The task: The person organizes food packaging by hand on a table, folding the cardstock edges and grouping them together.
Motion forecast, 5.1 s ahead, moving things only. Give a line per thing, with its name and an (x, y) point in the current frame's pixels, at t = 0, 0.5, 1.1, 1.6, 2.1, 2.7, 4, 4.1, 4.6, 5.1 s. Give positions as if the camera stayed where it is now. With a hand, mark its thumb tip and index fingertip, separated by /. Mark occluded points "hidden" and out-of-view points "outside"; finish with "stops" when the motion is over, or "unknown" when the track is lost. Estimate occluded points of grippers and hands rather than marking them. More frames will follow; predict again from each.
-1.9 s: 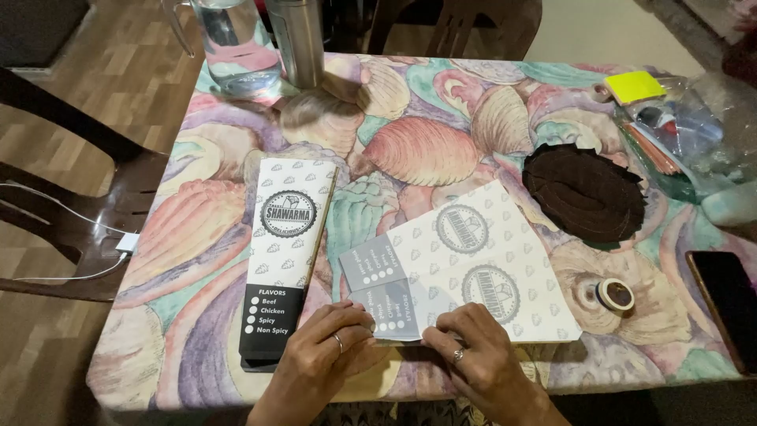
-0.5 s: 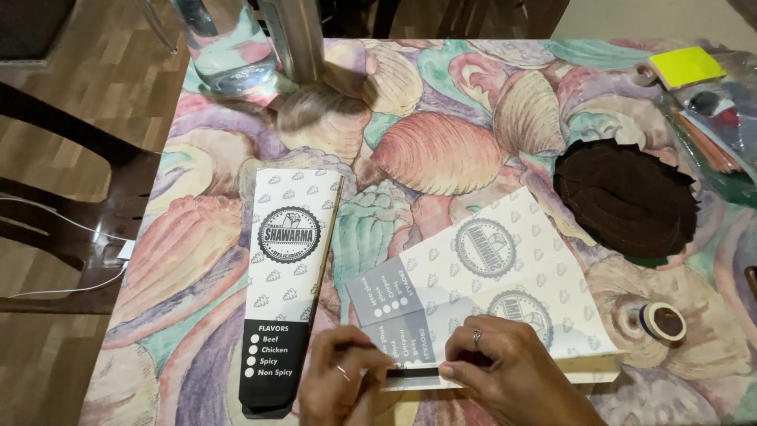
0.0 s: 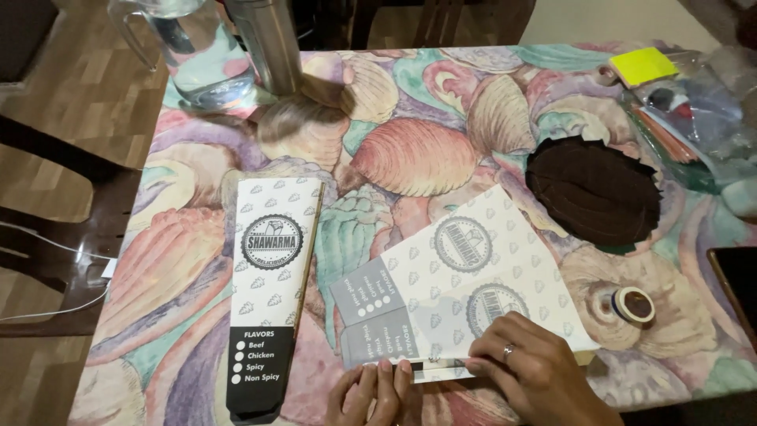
small round white jar: (633, 305) (633, 305) (633, 305) (633, 305) (633, 305) (633, 305) (567, 373) (567, 373) (565, 373) (592, 363)
left hand: (413, 375)/(404, 365) (438, 374)/(444, 354) (441, 382)/(476, 358) (395, 376)/(481, 362) (392, 376)/(480, 363) (382, 381)/(474, 366) (384, 376)/(467, 363) (389, 382)/(467, 368) (390, 374)/(466, 365) (392, 374)/(466, 365)
right hand: (463, 359)/(474, 359) (465, 357)/(472, 353) (503, 362)/(511, 357) (497, 368)/(510, 359) (522, 363)/(529, 360) (537, 351)/(547, 350) (550, 393)/(554, 370) (504, 419)/(504, 391) (550, 394)/(556, 370) (575, 379)/(584, 362)

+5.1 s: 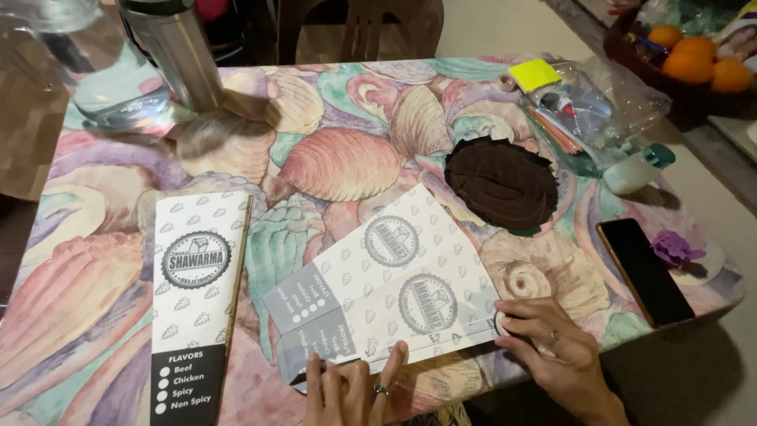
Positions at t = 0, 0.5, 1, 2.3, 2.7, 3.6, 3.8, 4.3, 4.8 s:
small round white jar: (507, 323) (449, 345) (387, 358) (263, 367) hidden hidden hidden (240, 384) (240, 384)
left hand: (336, 365)/(400, 341) (360, 373)/(354, 361) (342, 387)/(345, 358) (283, 377)/(262, 358) (329, 380)/(303, 358) (280, 398)/(269, 357) (324, 383)/(312, 371) (317, 376)/(308, 388) (375, 393)/(364, 375)
right hand: (496, 340)/(501, 323) (444, 369)/(444, 349) (383, 383)/(379, 351) (407, 358)/(407, 348) (410, 360)/(409, 348) (410, 368)/(407, 352) (410, 358)/(404, 352) (397, 361)/(398, 349) (401, 361)/(399, 350)

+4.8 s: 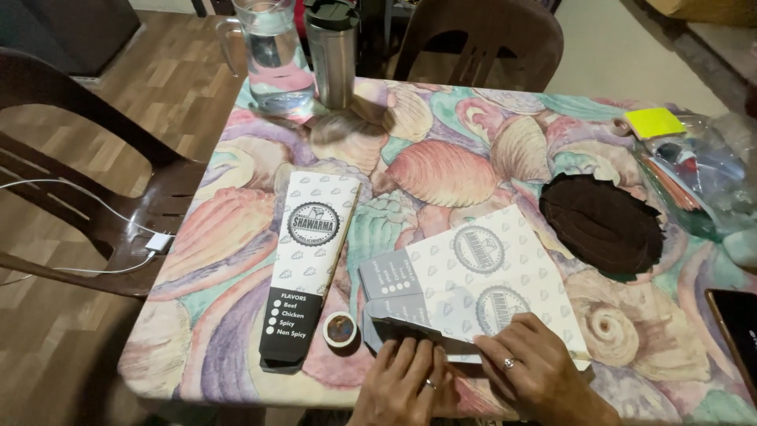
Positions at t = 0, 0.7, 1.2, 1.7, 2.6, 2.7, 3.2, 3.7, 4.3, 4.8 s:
shawarma cardstock wrapper: (473, 292) (471, 281) (470, 274) (476, 273) (475, 306) stops
left hand: (448, 369)/(439, 353) (453, 380)/(437, 349) (466, 369)/(440, 314) (467, 367)/(442, 312) (419, 335)/(416, 318) (407, 315)/(405, 310) (393, 321)/(403, 309) (407, 350)/(408, 312) (400, 340)/(399, 325) (410, 322)/(401, 333)
right hand: (477, 350)/(476, 339) (466, 326)/(463, 319) (471, 274)/(480, 276) (460, 216)/(461, 217) (464, 331)/(457, 319) (465, 332)/(457, 320) (500, 350)/(494, 333) (545, 368)/(536, 341) (561, 363)/(540, 343) (557, 368)/(546, 347)

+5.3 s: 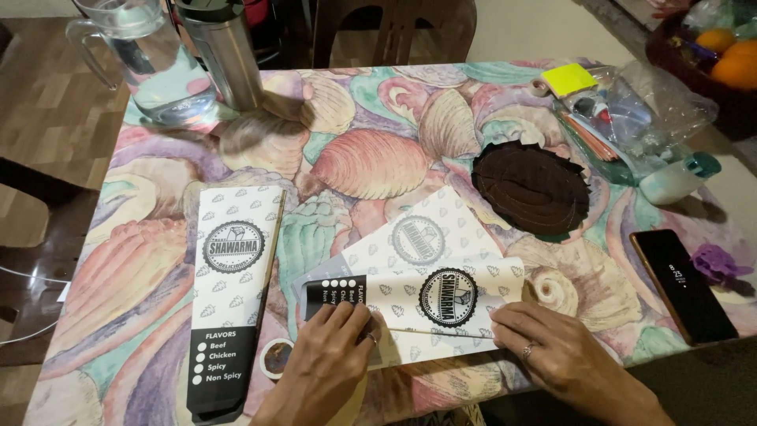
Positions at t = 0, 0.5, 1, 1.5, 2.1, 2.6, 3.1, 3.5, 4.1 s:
shawarma cardstock wrapper: (420, 299) (421, 300) (423, 305) (419, 302) (422, 297) (437, 290) (417, 304) (432, 290) (418, 304)
small round white jar: (278, 357) (278, 357) (278, 357) (278, 357) hidden hidden (499, 262) (485, 262) (465, 262)
left hand: (367, 334)/(372, 331) (376, 343)/(395, 330) (403, 342)/(405, 342) (418, 347)/(423, 323) (441, 356)/(445, 337) (439, 354)/(437, 344) (418, 348)/(422, 327) (432, 360)/(434, 343) (413, 348)/(422, 324)
right hand: (508, 345)/(494, 329) (493, 340)/(492, 329) (507, 350)/(478, 334) (468, 333)/(443, 312) (349, 319)/(331, 298) (283, 305)/(277, 294) (502, 287)/(489, 264) (285, 307)/(274, 299) (464, 286)/(457, 268)

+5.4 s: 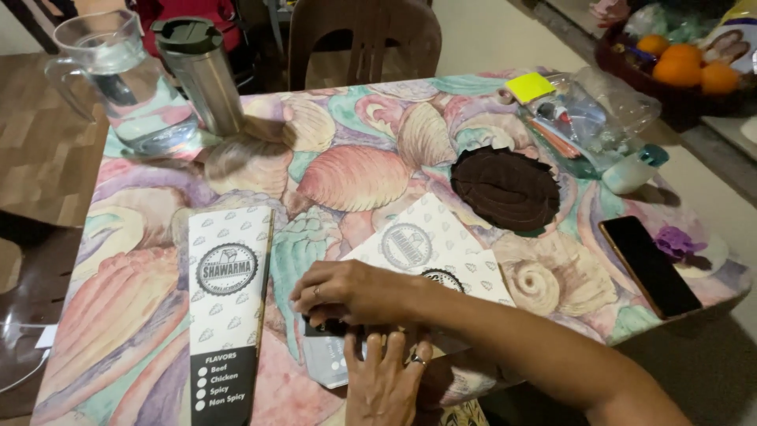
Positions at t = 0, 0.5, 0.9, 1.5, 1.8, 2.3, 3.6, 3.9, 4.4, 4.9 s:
shawarma cardstock wrapper: (426, 292) (412, 298) (409, 301) (384, 283) (230, 280) (235, 298) (229, 308) stops
small round white jar: hidden (504, 259) (512, 311) (541, 281) (538, 280) (530, 289) (561, 290) stops
shawarma cardstock wrapper: (405, 247) (405, 247) (405, 247) (405, 247) (405, 247) (405, 247) (400, 292) stops
left hand: (415, 368)/(425, 341) (464, 420)/(420, 319) (394, 361)/(415, 323) (372, 308)/(408, 271) (186, 297)/(195, 286) (268, 315)/(217, 323) (371, 373)/(362, 371) (358, 362)/(357, 370) (352, 381)/(345, 368) (335, 382)/(331, 378)
right hand: (312, 319)/(297, 313) (503, 272)/(503, 250) (510, 331)/(506, 317) (544, 286)/(532, 278) (534, 284)/(535, 274) (514, 296)/(517, 281) (437, 351)/(435, 340) (435, 355)/(431, 346) (385, 370)/(383, 359) (387, 374)/(385, 357)

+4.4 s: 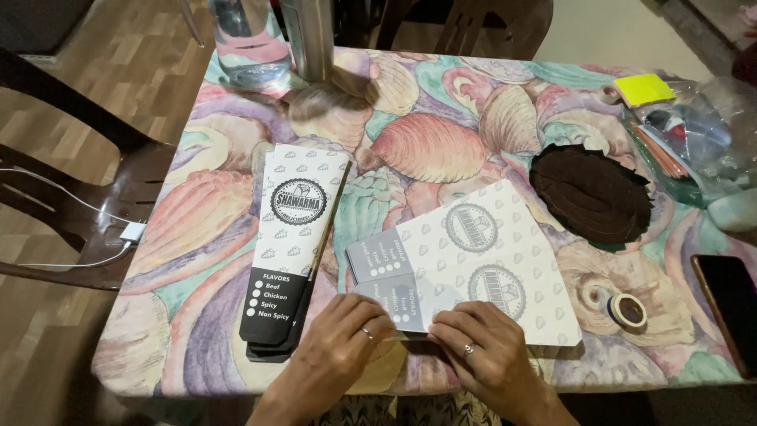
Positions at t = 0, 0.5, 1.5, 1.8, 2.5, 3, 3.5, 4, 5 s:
shawarma cardstock wrapper: (462, 267) (459, 263) (454, 261) (455, 260) (461, 256) (475, 255) (486, 250) (506, 256) (516, 260)
left hand: (393, 339)/(392, 324) (381, 334)/(377, 329) (376, 321)/(367, 325) (379, 320)/(367, 328) (368, 329)/(388, 323) (408, 359)/(415, 325) (419, 344)/(440, 320) (489, 401)/(480, 322) (495, 408)/(484, 321)
right hand: (430, 337)/(430, 326) (429, 342)/(432, 326) (428, 328)/(432, 326) (427, 328)/(434, 326) (428, 326)/(439, 326) (461, 330)/(472, 327) (462, 328)/(470, 321) (502, 330)/(508, 325) (527, 328)/(539, 329)

